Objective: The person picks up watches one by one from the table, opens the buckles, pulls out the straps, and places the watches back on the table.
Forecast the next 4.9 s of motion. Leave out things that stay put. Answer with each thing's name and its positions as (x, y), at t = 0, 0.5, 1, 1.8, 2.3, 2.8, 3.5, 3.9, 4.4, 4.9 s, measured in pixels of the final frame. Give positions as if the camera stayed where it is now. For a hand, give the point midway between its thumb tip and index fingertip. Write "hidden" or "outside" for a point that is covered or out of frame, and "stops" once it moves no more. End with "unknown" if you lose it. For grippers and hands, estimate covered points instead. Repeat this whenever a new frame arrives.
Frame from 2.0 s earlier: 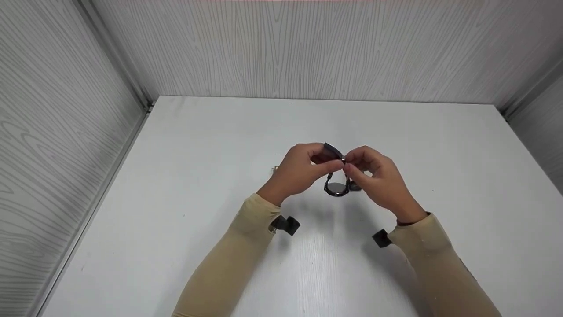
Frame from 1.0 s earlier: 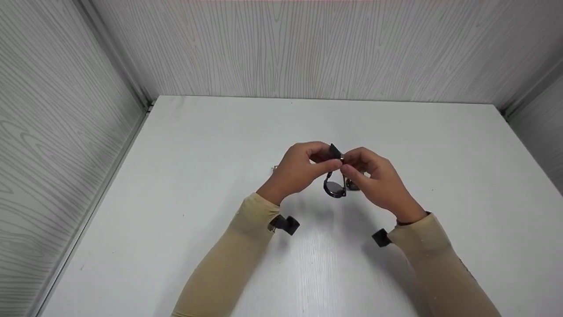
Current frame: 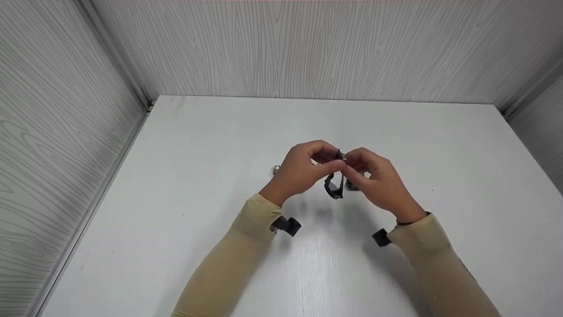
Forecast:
black-strap wristwatch: (333, 187) (333, 186) (330, 187) (325, 200) (327, 191) stops
left hand: (339, 157) (330, 146) (329, 156) (319, 173) (315, 166) (311, 158) (308, 153) (301, 157) (301, 161) (303, 167)
right hand: (337, 162) (344, 159) (343, 155) (337, 167) (334, 168) (345, 162) (362, 164) (363, 175) (359, 184) (360, 184)

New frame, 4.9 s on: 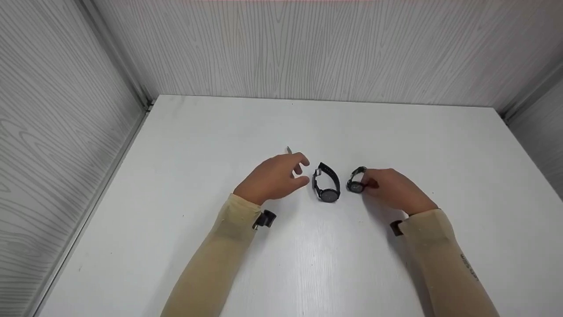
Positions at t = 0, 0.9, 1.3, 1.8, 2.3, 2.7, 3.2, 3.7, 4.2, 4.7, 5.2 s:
small dark brown-strap wristwatch: (356, 182) (349, 160) (338, 170) (331, 176) (334, 181) (334, 191) (332, 194) (336, 202) (338, 206) (340, 213) (330, 201)
left hand: (304, 169) (317, 162) (325, 158) (325, 163) (328, 168) (332, 178) (332, 180) (337, 185) (337, 187) (338, 189) (334, 181)
right hand: (360, 186) (351, 170) (343, 179) (337, 186) (343, 165) (338, 173) (337, 176) (338, 181) (339, 183) (343, 183) (348, 173)

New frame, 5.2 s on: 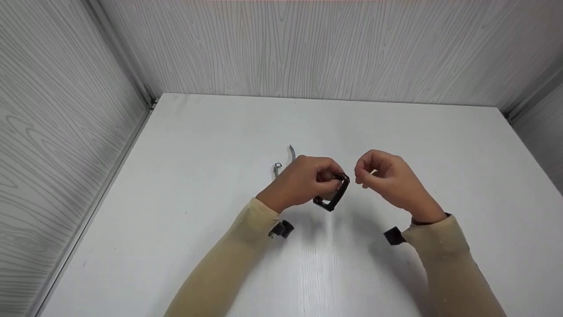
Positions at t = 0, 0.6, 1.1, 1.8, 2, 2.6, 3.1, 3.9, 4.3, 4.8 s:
small dark brown-strap wristwatch: (332, 195) (333, 203) (337, 208) (336, 208) (334, 205) stops
left hand: (336, 178) (342, 185) (342, 189) (340, 187) (340, 183) stops
right hand: (350, 170) (342, 181) (343, 183) (342, 178) stops

